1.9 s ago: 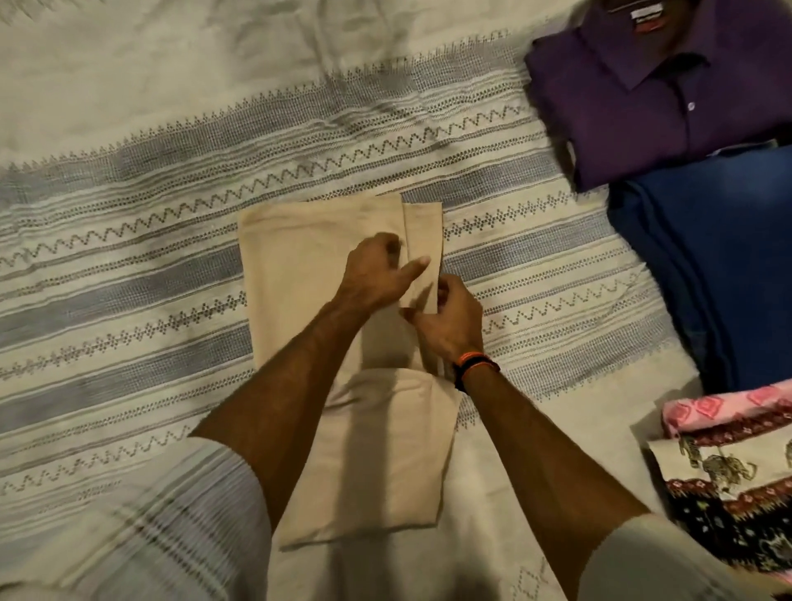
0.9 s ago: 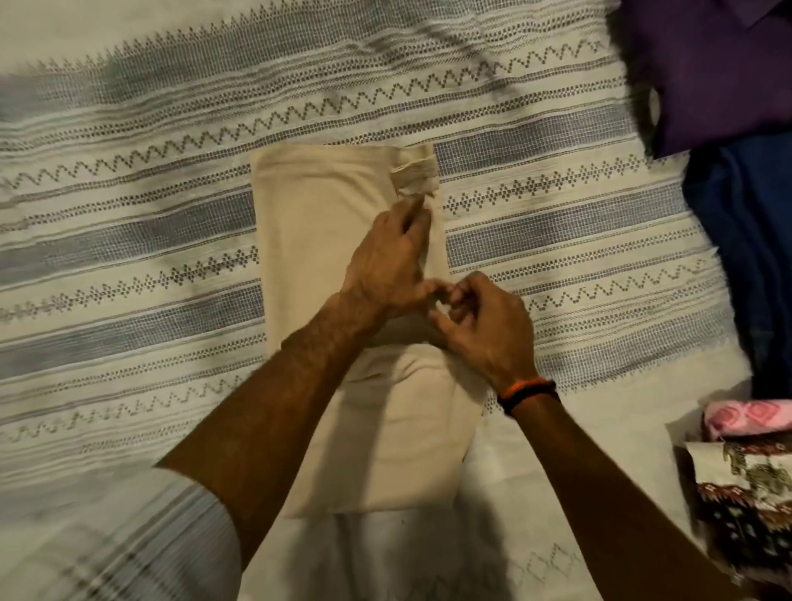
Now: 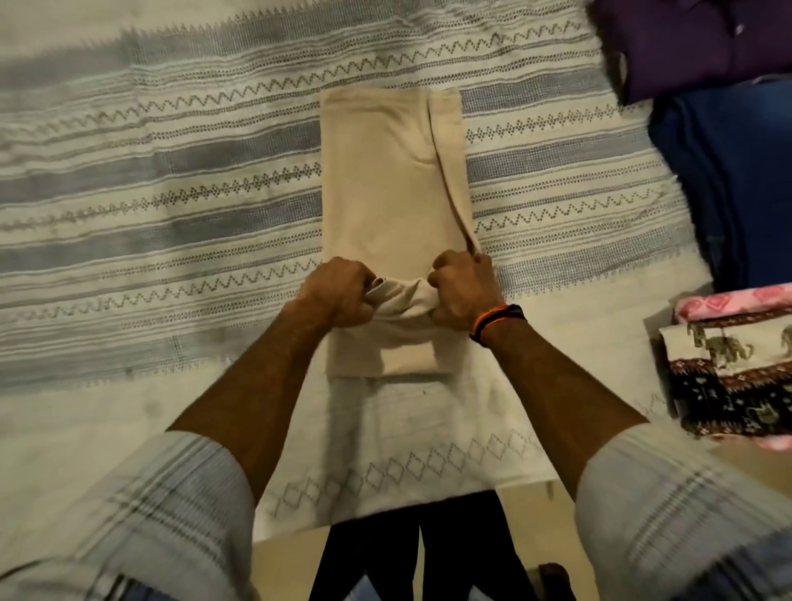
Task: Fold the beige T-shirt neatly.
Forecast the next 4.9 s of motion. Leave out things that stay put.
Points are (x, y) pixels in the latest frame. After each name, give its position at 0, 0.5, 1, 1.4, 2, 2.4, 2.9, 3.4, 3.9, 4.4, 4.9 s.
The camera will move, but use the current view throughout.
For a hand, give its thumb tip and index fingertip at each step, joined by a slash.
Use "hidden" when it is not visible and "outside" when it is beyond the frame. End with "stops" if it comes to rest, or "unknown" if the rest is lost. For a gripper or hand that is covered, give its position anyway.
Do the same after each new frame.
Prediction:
beige T-shirt: (396, 229) (398, 269) (398, 304) (405, 313) (405, 313) (405, 313) (405, 313) (401, 285) (397, 278) (404, 297) (398, 292)
left hand: (363, 308)/(362, 305) (352, 459)/(368, 431) (350, 578)/(364, 535) (386, 566)/(388, 514) (403, 458)/(391, 411) (421, 318)/(410, 286) (457, 241)/(440, 227) (469, 120)/(448, 125) (450, 105)/(426, 79) (450, 234)/(437, 210) (463, 364)/(439, 348)
right hand: (433, 306)/(433, 288) (443, 438)/(430, 428) (444, 547)/(436, 519) (445, 555)/(446, 507) (445, 464)/(458, 415) (445, 339)/(459, 300) (455, 326)/(480, 301) (449, 211)/(464, 185) (437, 233)/(440, 194) (445, 301)/(469, 266) (442, 410)/(467, 374)

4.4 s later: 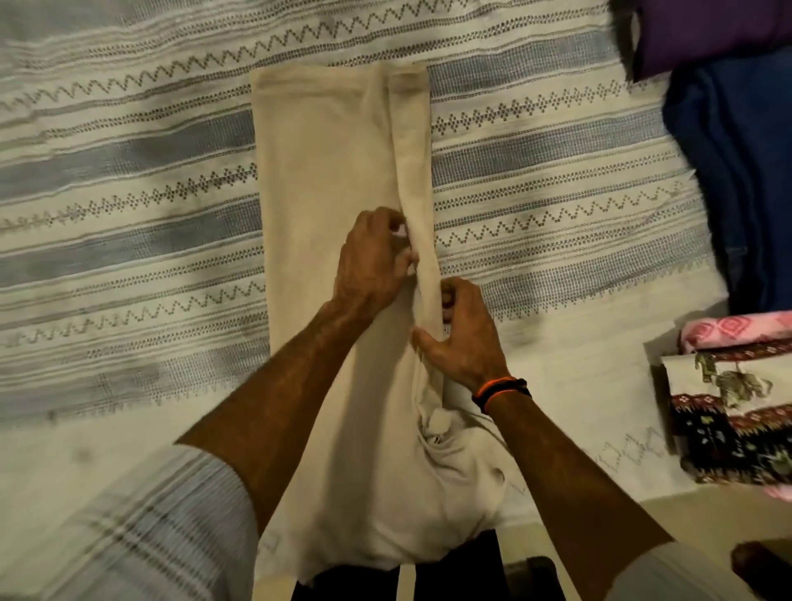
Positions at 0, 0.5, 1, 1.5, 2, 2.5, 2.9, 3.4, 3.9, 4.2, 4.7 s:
beige T-shirt: (365, 322) (356, 319) (356, 358) (350, 376) (353, 377) (356, 389) (354, 380) (353, 374) (352, 387) stops
left hand: (414, 252)/(399, 221) (431, 402)/(407, 380) (422, 440)/(426, 477) (400, 474)/(395, 475) (415, 507)/(377, 463) (358, 516)/(311, 498) (329, 525)/(302, 507) (331, 577)/(310, 536) outside/(285, 557) outside/(291, 547) (323, 360)/(296, 323)
right hand: (409, 332)/(439, 288) (405, 462)/(437, 412) (442, 513)/(440, 463) (413, 566)/(390, 523) (445, 514)/(458, 502) (431, 532)/(455, 505) (423, 529)/(434, 513) (427, 538)/(443, 524) outside/(450, 557) outside/(431, 547) (418, 364)/(429, 331)

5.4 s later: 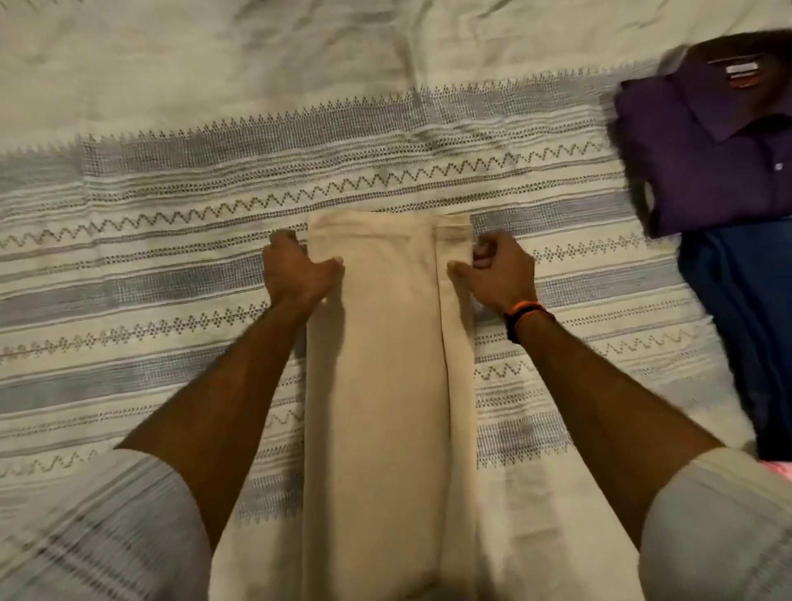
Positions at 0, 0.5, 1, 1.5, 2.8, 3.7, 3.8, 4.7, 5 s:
beige T-shirt: (391, 440) (390, 441) (392, 537) (397, 544) (397, 541) outside outside outside outside
left hand: (345, 258)/(297, 242) (354, 238)/(337, 230) (339, 457)/(339, 430) (325, 580)/(338, 550) (336, 419)/(330, 396) outside outside outside outside
right hand: (449, 264)/(478, 242) (435, 243)/(447, 239) (457, 466)/(446, 447) (468, 582)/(459, 558) (442, 432)/(450, 406) outside outside outside outside

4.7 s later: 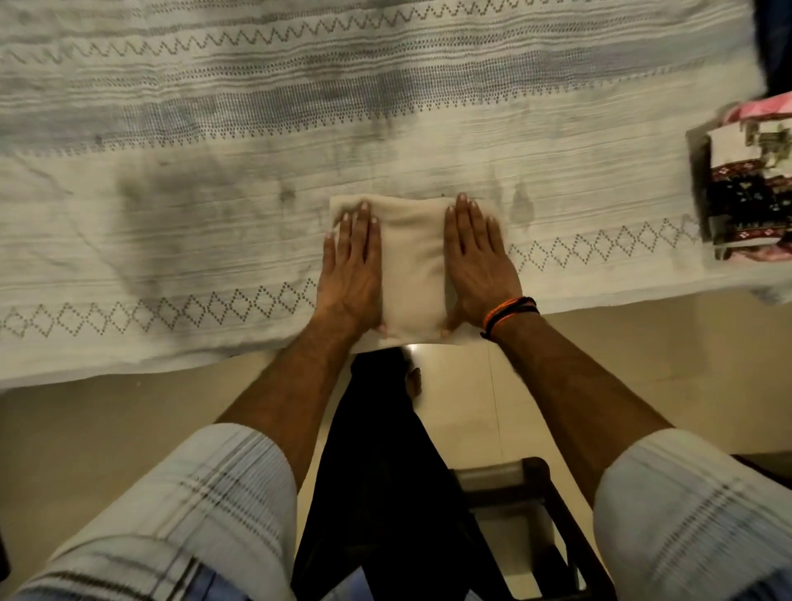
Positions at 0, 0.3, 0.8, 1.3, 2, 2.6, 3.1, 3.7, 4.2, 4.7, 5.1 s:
beige T-shirt: (415, 269) (415, 269) (415, 269) (417, 270) (421, 112) (406, 229) (403, 231) (437, 216) (699, 226) outside outside
left hand: (390, 329)/(368, 215) (384, 337)/(365, 216) (386, 335)/(365, 213) (372, 265)/(326, 251) (311, 154)/(305, 109) (345, 258)/(301, 232) (363, 236)/(338, 232) (378, 225)/(356, 179) (669, 216)/(589, 138) outside outside
right hand: (449, 292)/(457, 206) (442, 319)/(454, 209) (438, 333)/(452, 209) (451, 267)/(488, 248) (510, 165)/(531, 108) (464, 247)/(501, 227) (439, 225)/(469, 228) (499, 213)/(521, 189) outside outside outside

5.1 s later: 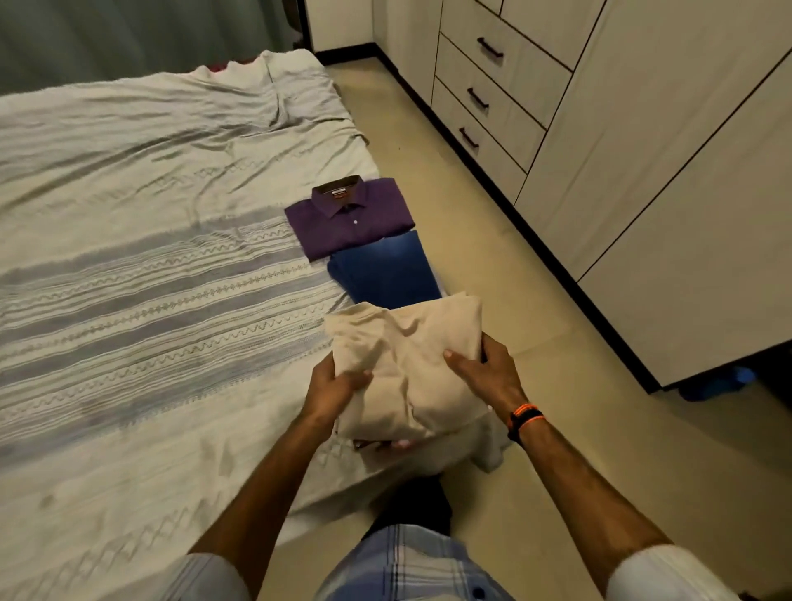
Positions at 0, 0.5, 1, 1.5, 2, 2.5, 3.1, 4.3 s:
beige T-shirt: (406, 368) (465, 281) (502, 232) (466, 201) (383, 182) (344, 196) (348, 206) (340, 152)
folded purple collared shirt: (350, 217) (350, 217) (350, 217) (350, 217) (350, 217) (350, 217) (359, 213) (345, 165)
left hand: (369, 374)/(359, 351) (436, 286)/(423, 275) (487, 242)/(462, 239) (453, 214)/(432, 210) (366, 187)/(349, 191) (322, 197)/(310, 205) (323, 215)/(296, 235) (333, 152)/(324, 181)
right hand: (444, 350)/(456, 336) (497, 265)/(501, 257) (523, 209)/(516, 205) (482, 176)/(474, 174) (402, 167)/(399, 168) (369, 188)/(371, 190) (375, 193)/(391, 187) (354, 134)/(355, 141)

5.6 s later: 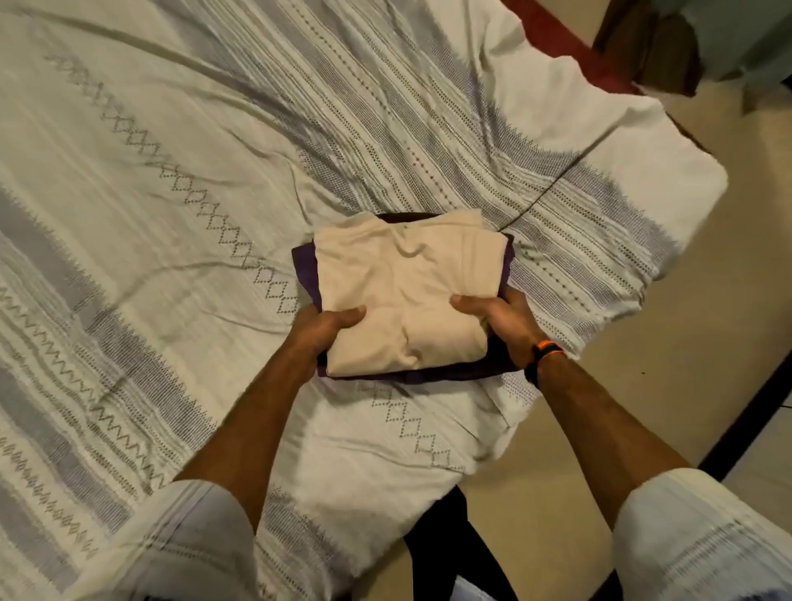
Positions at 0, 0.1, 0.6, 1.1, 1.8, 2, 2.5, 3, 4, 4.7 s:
folded blue jeans: outside outside outside outside outside outside outside outside outside (197, 595)
left hand: (365, 312)/(348, 304) (352, 321)/(337, 312) (334, 367)/(313, 350) outside/(167, 594) outside outside outside outside outside outside/(114, 592)
right hand: (449, 302)/(460, 293) (456, 298)/(473, 294) (448, 350)/(482, 317) outside outside outside outside outside outside (248, 587)/(265, 518)

